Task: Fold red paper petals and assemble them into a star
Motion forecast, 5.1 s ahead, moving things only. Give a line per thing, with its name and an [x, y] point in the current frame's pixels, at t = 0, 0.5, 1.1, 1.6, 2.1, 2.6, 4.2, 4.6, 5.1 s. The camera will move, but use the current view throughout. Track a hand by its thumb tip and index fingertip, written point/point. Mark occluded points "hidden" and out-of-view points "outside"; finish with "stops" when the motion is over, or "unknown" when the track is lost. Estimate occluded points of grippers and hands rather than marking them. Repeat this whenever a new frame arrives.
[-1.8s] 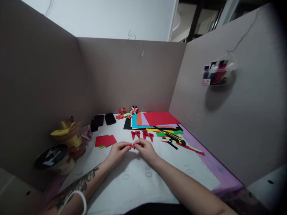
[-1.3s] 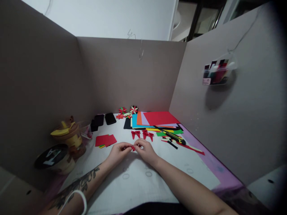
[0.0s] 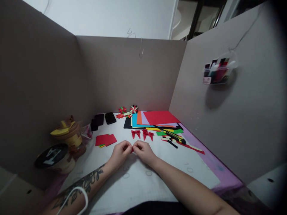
folded red paper petal: [133, 149] [132, 147] [129, 144] [132, 150] [134, 153] [134, 154] [137, 143] stops
left hand: [131, 146]/[131, 150] [132, 151]/[132, 141] [127, 140]/[126, 144] [130, 146]/[133, 147] [129, 146]/[130, 140] [131, 148]/[130, 153] unknown
right hand: [135, 147]/[134, 151] [136, 145]/[136, 148] [138, 142]/[139, 145] [134, 147]/[134, 149] [135, 148]/[136, 150] [134, 148]/[135, 150] [140, 137]/[140, 140] [142, 140]/[140, 137] [144, 140]/[141, 138]

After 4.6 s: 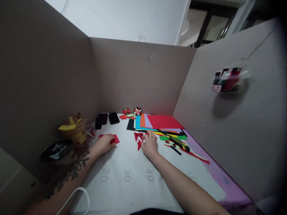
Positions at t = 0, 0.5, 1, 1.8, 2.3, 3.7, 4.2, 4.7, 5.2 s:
small red paper square: [115, 139] [115, 140] [116, 142] [144, 144] [145, 143] [142, 143] [143, 144] [146, 145] [147, 146]
left hand: [115, 143]/[114, 143] [112, 144]/[113, 144] [114, 143]/[116, 140] [140, 145]/[142, 142] [141, 147]/[141, 137] [139, 144]/[138, 140] [141, 141]/[138, 137] [143, 143]/[142, 140] [145, 146]/[144, 149]
right hand: [145, 143]/[143, 140] [147, 143]/[145, 140] [146, 143]/[145, 141] [144, 146]/[144, 141] [144, 147]/[142, 141] [150, 144]/[148, 137] [147, 146]/[145, 146] [149, 142]/[151, 144] [149, 143]/[150, 144]

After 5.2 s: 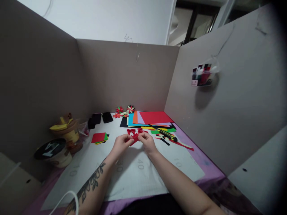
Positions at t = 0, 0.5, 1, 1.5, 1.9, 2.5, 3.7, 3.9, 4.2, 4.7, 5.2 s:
left hand: [134, 139]/[133, 142] [133, 140]/[131, 143] [132, 140]/[131, 144] [132, 141]/[131, 144] [131, 139]/[130, 143] [131, 136]/[129, 138] stops
right hand: [138, 136]/[139, 137] [138, 136]/[140, 138] [138, 136]/[140, 138] [138, 136]/[140, 138] [137, 138]/[138, 134] [140, 135]/[143, 133] [140, 136]/[141, 134] stops

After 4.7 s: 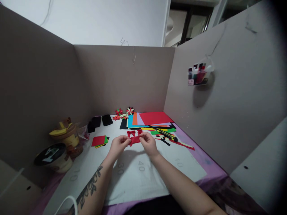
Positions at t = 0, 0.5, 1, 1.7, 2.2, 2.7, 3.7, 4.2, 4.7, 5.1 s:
small red paper square: [135, 140] [135, 140] [135, 142] [133, 145] [133, 146] [138, 139] [138, 140] [134, 141] [134, 141] [132, 135]
left hand: [131, 140]/[130, 142] [129, 139]/[129, 141] [133, 143]/[135, 143] [132, 141]/[131, 139] [132, 139]/[131, 144] [134, 146]/[134, 149] [132, 141]/[132, 145] [133, 142]/[134, 143] [132, 143]/[133, 144] [127, 137]/[128, 141]
right hand: [141, 138]/[140, 136] [141, 138]/[139, 136] [136, 142]/[134, 143] [136, 140]/[139, 143] [136, 141]/[139, 144] [141, 135]/[144, 138] [143, 134]/[143, 136] [136, 141]/[135, 138] [136, 141]/[134, 142] [144, 134]/[143, 134]

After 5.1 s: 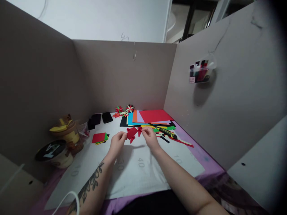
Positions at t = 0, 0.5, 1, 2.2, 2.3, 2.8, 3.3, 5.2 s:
small red paper square: [132, 133] [134, 136] [136, 138] [139, 134] [132, 138] [119, 149] stops
left hand: [127, 134]/[128, 138] [130, 136]/[131, 139] [135, 141]/[135, 133] [123, 150]/[127, 146] [122, 162]/[127, 158] [119, 158]/[121, 157] [119, 160]/[118, 163] unknown
right hand: [144, 131]/[142, 131] [138, 136]/[138, 131] [137, 139]/[139, 141] [139, 135]/[139, 136] [132, 138]/[130, 139] [125, 153]/[124, 155] [124, 150]/[125, 152] [128, 149]/[126, 147]

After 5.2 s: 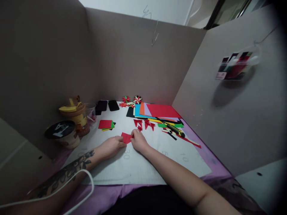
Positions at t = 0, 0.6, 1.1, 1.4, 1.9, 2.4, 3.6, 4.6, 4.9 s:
small red paper square: [126, 138] [126, 138] [124, 138] [125, 139] [125, 138] [126, 138] [124, 138] [133, 140] [132, 132]
right hand: [133, 139]/[132, 136] [131, 145]/[125, 146] [129, 146]/[124, 145] [129, 146]/[124, 146] [129, 146]/[124, 146] [128, 147]/[124, 147] [130, 146]/[126, 148] [137, 134]/[135, 130] [138, 134]/[133, 130]

